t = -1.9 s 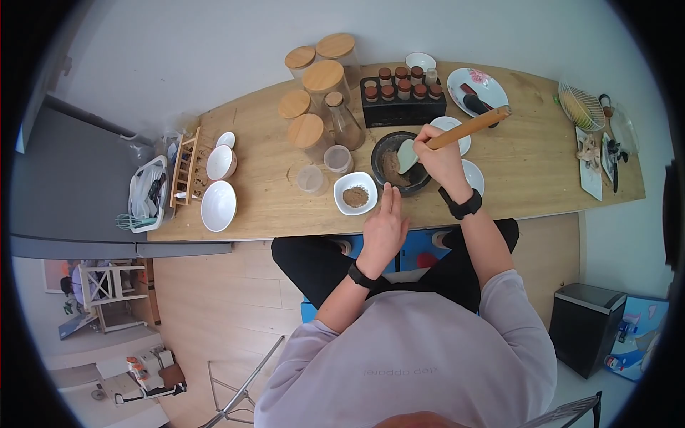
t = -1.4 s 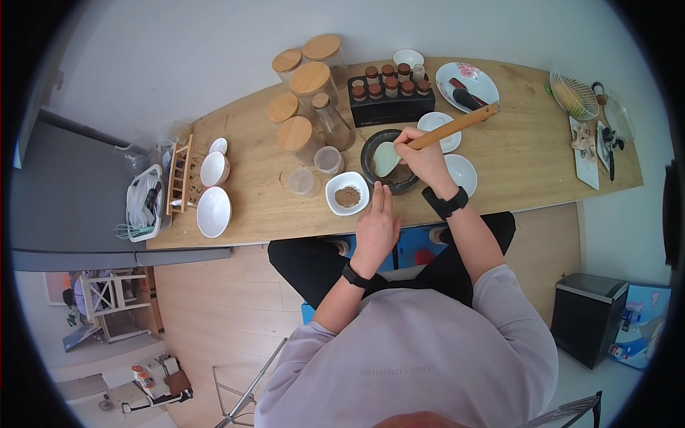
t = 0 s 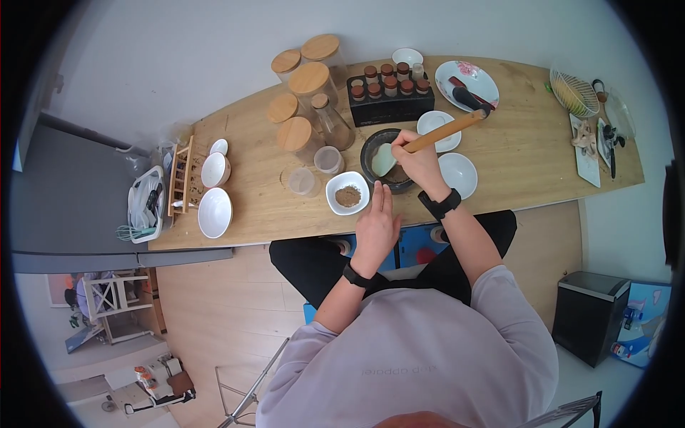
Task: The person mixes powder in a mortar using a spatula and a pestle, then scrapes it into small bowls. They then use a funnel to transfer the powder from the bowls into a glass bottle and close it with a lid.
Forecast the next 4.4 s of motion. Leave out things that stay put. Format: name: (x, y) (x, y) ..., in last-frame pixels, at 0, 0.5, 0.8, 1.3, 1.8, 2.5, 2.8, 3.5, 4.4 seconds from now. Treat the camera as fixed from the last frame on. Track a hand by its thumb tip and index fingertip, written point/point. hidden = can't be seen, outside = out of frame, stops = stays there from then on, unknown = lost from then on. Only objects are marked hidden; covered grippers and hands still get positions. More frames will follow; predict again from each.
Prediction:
green spatula with wooden handle: (428, 139) (434, 162) (437, 159) (419, 183) (432, 145) (437, 123) (431, 128) (424, 128) (420, 127)
right hand: (396, 148)/(398, 151) (409, 153)/(410, 152) (403, 155)/(404, 151) (395, 176)/(395, 174) (410, 152)/(413, 150) (400, 139)/(405, 141) (403, 144)/(405, 146) (397, 143)/(400, 146) (405, 141)/(409, 142)

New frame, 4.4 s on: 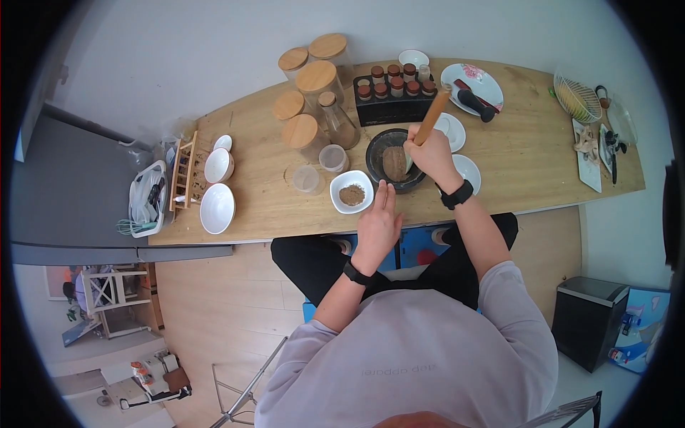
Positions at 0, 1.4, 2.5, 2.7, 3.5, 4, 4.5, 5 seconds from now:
green spatula with wooden handle: (426, 127) (449, 128) (436, 138) (443, 129) (421, 120) (439, 127) (434, 129) (435, 143)

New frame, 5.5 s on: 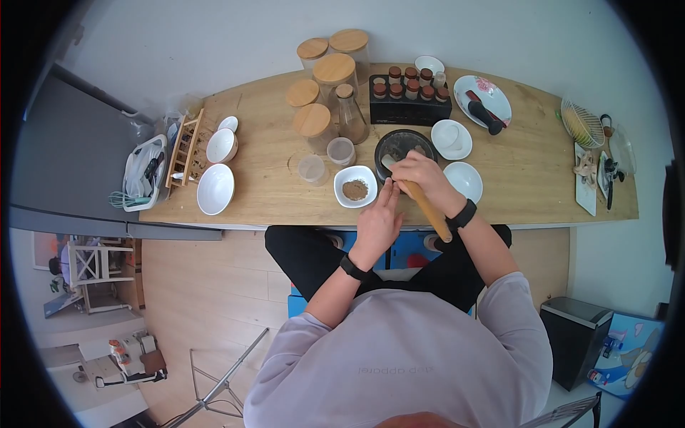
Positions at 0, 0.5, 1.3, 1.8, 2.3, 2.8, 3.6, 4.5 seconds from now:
green spatula with wooden handle: (416, 195) (446, 146) (443, 136) (442, 138) (447, 130) (446, 134) (449, 135) (441, 126)
right hand: (401, 180)/(402, 176) (422, 151)/(425, 151) (414, 145)/(416, 148) (414, 147)/(416, 149) (420, 143)/(422, 143) (415, 144)/(416, 143) (418, 146)/(419, 148) (414, 139)/(416, 139)

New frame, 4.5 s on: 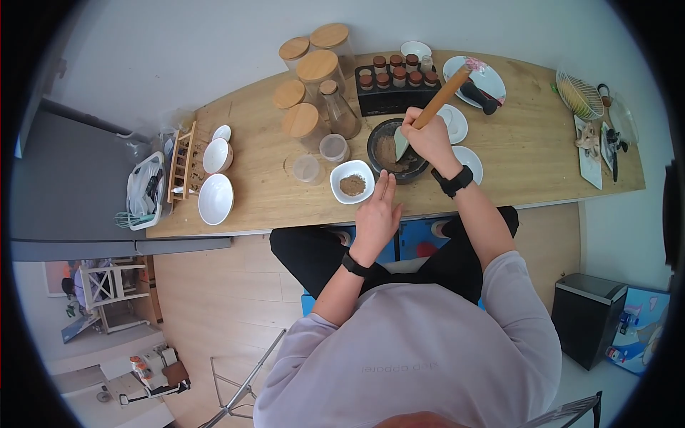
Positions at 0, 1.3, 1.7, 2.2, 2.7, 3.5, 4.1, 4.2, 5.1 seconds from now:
green spatula with wooden handle: (430, 111) (440, 106) (429, 109) (444, 121) (438, 124) (435, 124) (431, 124) (438, 121) (442, 118)

